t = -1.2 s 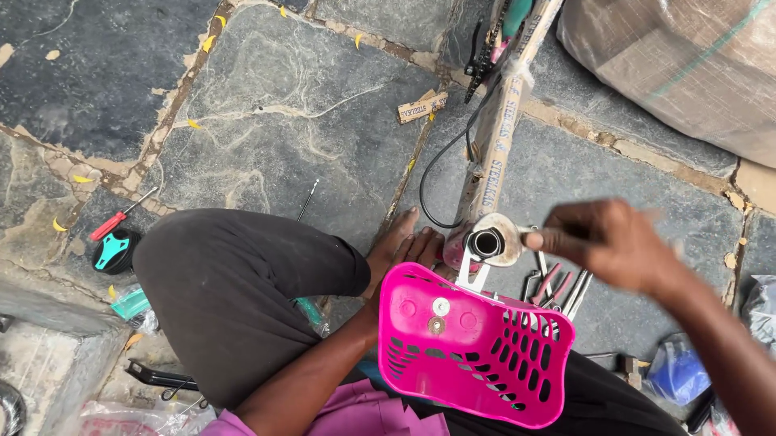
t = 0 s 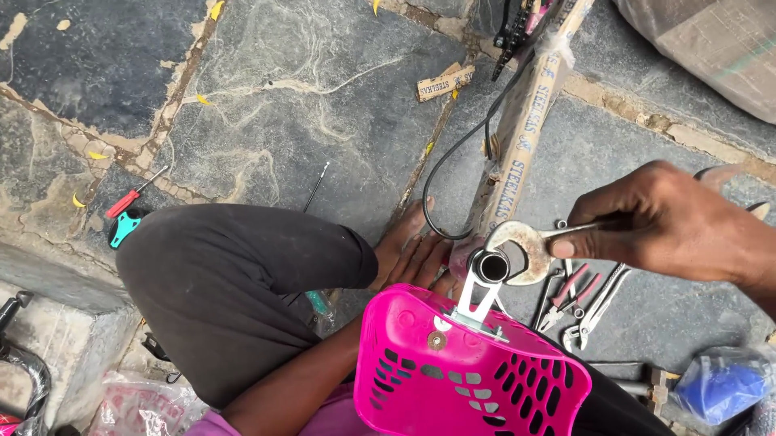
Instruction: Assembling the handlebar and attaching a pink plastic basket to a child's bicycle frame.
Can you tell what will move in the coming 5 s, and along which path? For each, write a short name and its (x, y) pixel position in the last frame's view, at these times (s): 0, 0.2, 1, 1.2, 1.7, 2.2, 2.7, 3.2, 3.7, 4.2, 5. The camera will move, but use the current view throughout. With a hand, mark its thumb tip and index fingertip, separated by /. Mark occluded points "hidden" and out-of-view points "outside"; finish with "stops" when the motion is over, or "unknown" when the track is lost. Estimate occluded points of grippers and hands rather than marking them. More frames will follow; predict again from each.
large rusty open-ended wrench: (624, 224) (594, 217) (590, 280) (631, 249) (600, 210) (582, 218) (580, 214) (585, 222) (596, 228) (587, 209) (649, 180)
pink plastic basket: (467, 367) (467, 367) (467, 367) (467, 367) (467, 367) (450, 335) (460, 346) (465, 353) (478, 344) (469, 328) (466, 336)
paper-wrapped pink bicycle frame: (519, 145) (519, 145) (519, 145) (519, 145) (519, 145) (520, 130) (523, 134) (517, 124) (529, 121) (530, 121) (518, 121)
left hand: (458, 284)/(458, 259) (456, 281)/(459, 258) (458, 283)/(458, 259) (458, 284)/(462, 258) (390, 275)/(393, 263) (433, 323)/(435, 313) (436, 300)/(437, 303) (439, 289)/(436, 288) (445, 301)/(444, 302) (442, 319)/(440, 313) (380, 255)/(406, 250)
right hand: (553, 251)/(574, 256) (538, 253)/(556, 248) (551, 283)/(569, 260) (585, 241)/(586, 239) (535, 240)/(547, 231) (551, 272)/(532, 238) (544, 268)/(525, 231) (535, 263)/(525, 210) (531, 247)/(540, 223) (532, 258)/(556, 219) (599, 204)/(598, 204)

